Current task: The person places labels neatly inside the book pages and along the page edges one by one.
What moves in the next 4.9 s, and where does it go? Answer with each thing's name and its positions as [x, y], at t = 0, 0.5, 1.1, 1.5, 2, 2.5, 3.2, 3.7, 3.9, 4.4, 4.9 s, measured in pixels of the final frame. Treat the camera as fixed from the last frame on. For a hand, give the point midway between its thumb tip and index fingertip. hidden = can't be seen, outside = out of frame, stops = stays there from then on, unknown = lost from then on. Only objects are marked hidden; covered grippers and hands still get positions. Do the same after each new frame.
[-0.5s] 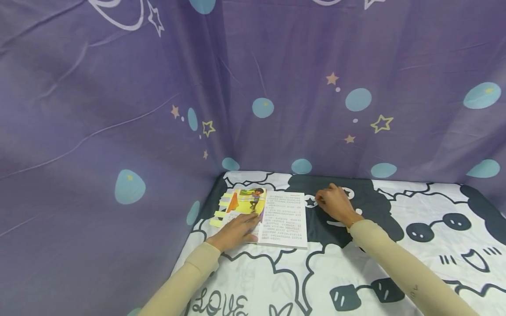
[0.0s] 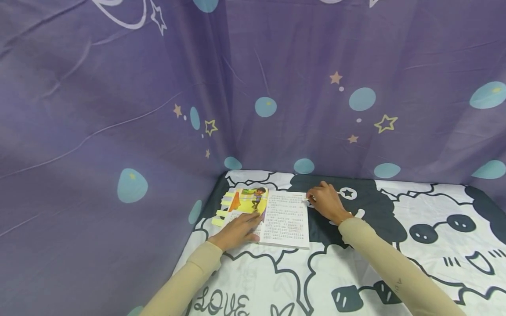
green illustrated children's book: [266, 218] [266, 218] [266, 218] [266, 218] [266, 216] [266, 216] [267, 214] [271, 213] [272, 212] [279, 213] [286, 214]
left hand: [255, 227] [256, 227] [256, 228] [254, 230] [249, 234] [235, 233] [228, 223] [233, 225] [240, 223] [251, 220] [269, 223]
right hand: [303, 198] [298, 202] [298, 205] [297, 204] [305, 211] [325, 219] [341, 229] [348, 231] stops

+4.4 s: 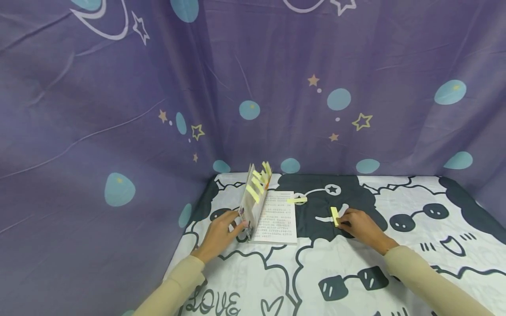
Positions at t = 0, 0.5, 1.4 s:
left hand: [240, 219] [257, 222] unknown

